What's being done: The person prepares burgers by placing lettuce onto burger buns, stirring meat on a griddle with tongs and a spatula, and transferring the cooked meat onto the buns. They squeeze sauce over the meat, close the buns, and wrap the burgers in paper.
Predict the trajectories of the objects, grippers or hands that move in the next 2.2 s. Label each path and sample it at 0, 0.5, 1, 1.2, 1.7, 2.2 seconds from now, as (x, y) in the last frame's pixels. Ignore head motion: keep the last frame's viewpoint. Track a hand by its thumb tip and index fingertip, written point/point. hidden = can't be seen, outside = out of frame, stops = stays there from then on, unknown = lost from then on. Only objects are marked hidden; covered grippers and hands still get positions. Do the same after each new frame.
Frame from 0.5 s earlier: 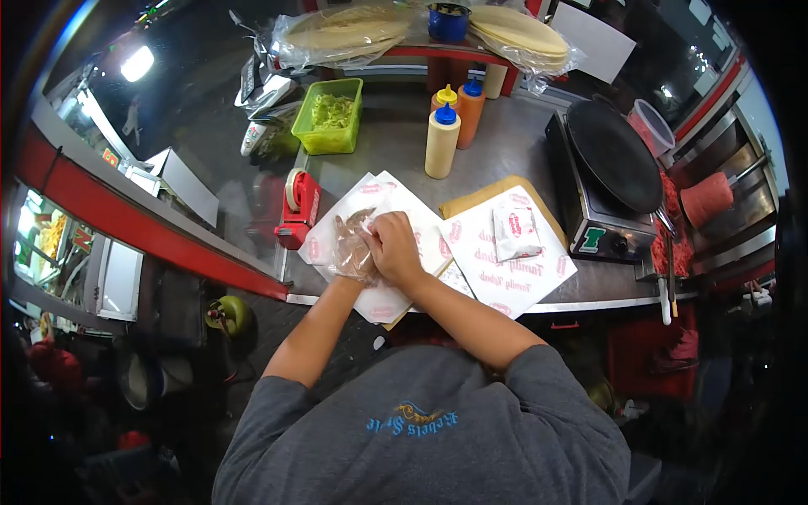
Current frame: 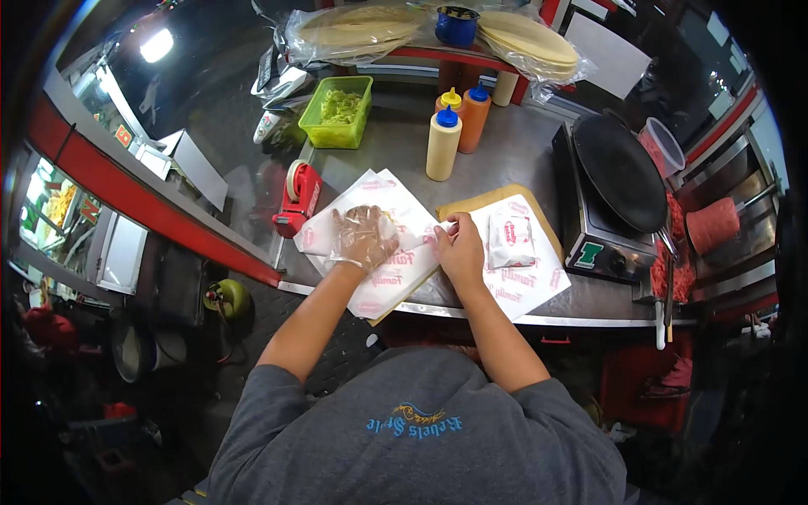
white printed burger wrapping paper: (376, 232) (371, 229) (358, 230) (356, 230) (351, 234) (359, 235)
left hand: (394, 237)/(373, 209) (395, 235)/(377, 208) (345, 247)/(337, 221) (339, 235)/(326, 211) (338, 233)/(312, 228) (366, 244)/(367, 219)
right hand: (436, 232)/(449, 221) (420, 233)/(429, 235) (364, 245)/(363, 233) (371, 249)/(364, 231) (376, 250)/(366, 233) (382, 258)/(375, 247)

